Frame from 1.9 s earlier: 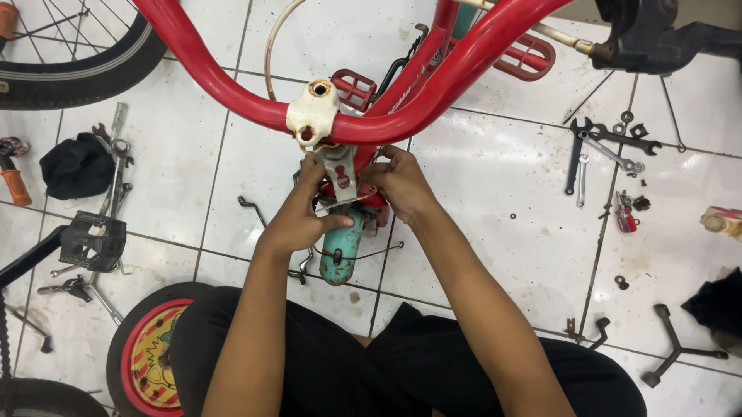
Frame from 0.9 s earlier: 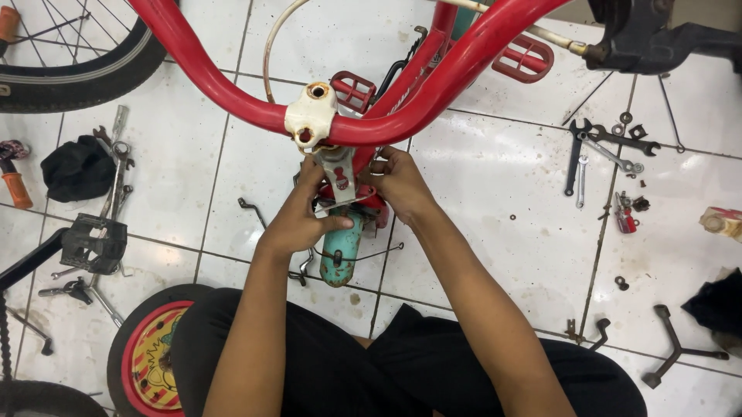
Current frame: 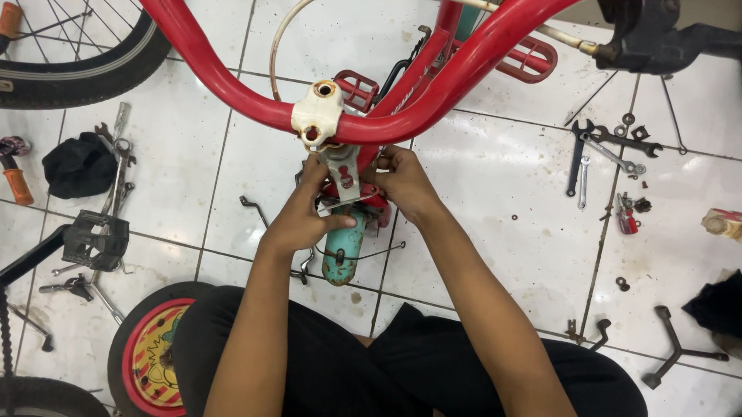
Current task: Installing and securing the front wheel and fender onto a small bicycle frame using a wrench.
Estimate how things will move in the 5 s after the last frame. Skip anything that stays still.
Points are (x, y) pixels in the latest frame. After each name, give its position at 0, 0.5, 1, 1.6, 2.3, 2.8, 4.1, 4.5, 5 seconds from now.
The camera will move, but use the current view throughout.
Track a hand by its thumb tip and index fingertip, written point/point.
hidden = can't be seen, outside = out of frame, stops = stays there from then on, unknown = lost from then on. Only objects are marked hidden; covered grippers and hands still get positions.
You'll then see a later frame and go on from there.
right hand: (355, 172)/(365, 161) (357, 174)/(364, 164) (366, 179)/(366, 154) (367, 178)/(370, 144) (355, 179)/(366, 168) (357, 172)/(369, 167) (372, 179)/(372, 166) (372, 180)/(371, 168) (365, 172)/(364, 161)

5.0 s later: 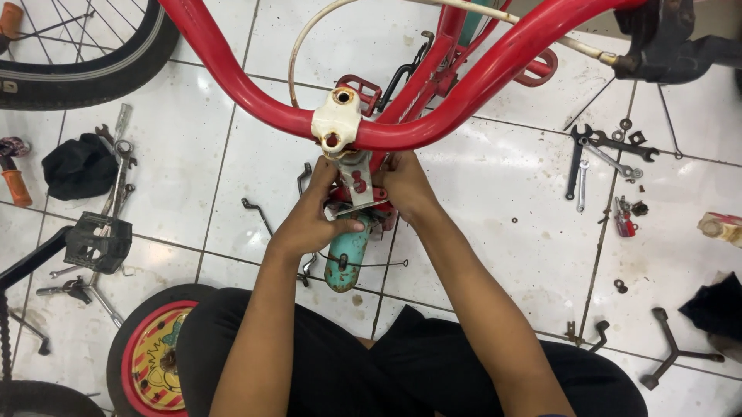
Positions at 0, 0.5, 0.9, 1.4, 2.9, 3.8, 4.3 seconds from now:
left hand: (367, 230)/(359, 157) (364, 229)/(356, 163) (365, 229)/(356, 158) (364, 230)/(357, 162) (363, 231)/(355, 161) (371, 228)/(361, 165) (371, 231)/(361, 172)
right hand: (367, 174)/(367, 162) (368, 182)/(371, 171) (366, 180)/(368, 168) (366, 183)/(377, 174) (364, 182)/(373, 173) stops

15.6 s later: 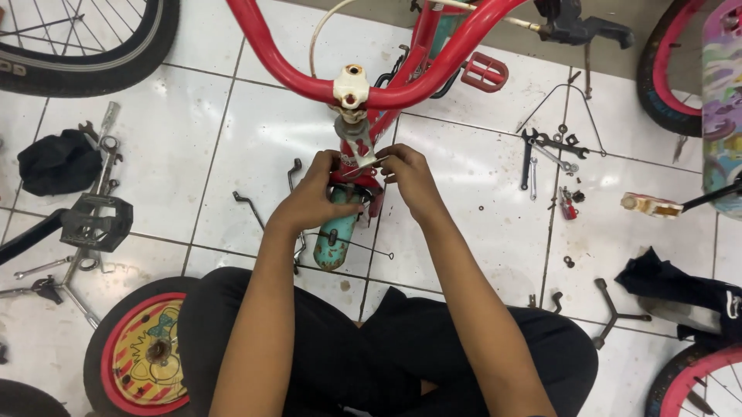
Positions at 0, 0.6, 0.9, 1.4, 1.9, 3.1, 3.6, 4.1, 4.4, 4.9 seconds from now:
small red bicycle frame with teal fender: (378, 116) (406, 95) (427, 89) (437, 86) (437, 91) (501, 72) stops
small wheel with red rim and yellow cartoon cover: (156, 350) (156, 350) (156, 350) (156, 350) (156, 350) (156, 350) (153, 352) (153, 340) (133, 351) (62, 372)
left hand: (360, 211)/(343, 163) (364, 208)/(349, 165) (366, 215)/(354, 172) (369, 217)/(359, 154) (364, 200)/(350, 157) (130, 335)/(122, 293) (110, 400)/(94, 406) (94, 386)/(106, 387) (68, 398)/(71, 404) outside
right hand: (383, 162)/(376, 155) (310, 168)/(374, 121) (349, 150)/(364, 145) (365, 159)/(379, 146) (346, 147)/(414, 110) (200, 267)/(214, 242) (146, 340)/(141, 329) (161, 331)/(156, 313) (146, 340)/(151, 324) (92, 335)/(80, 315)

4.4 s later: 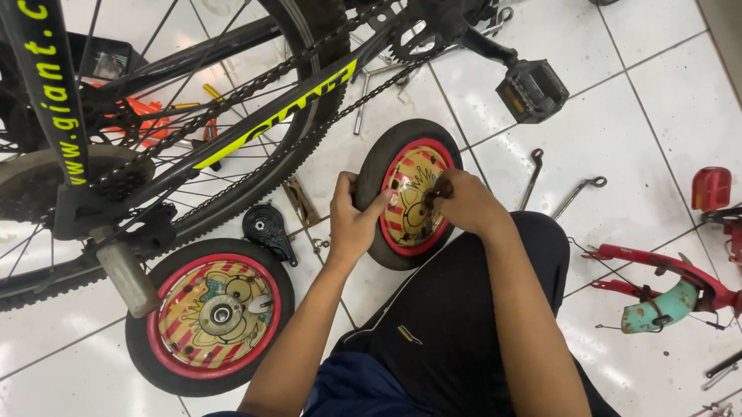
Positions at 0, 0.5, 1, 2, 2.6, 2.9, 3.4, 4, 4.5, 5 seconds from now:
small red bicycle frame with teal fender: (713, 284) (713, 284) (713, 284) (713, 284) (672, 262) (665, 258) (673, 251) (694, 237) (674, 258) (678, 240)
small wheel with red rim and yellow cartoon cover: (412, 195) (461, 190) outside outside outside outside outside outside outside outside
left hand: (392, 191)/(369, 188) (447, 225)/(422, 205) outside outside/(732, 291) (699, 334)/(731, 311) outside/(724, 329) outside/(729, 332) outside (740, 366)/(727, 342) outside
right hand: (440, 205)/(437, 191) (517, 198)/(520, 173) outside outside outside outside outside outside outside outside

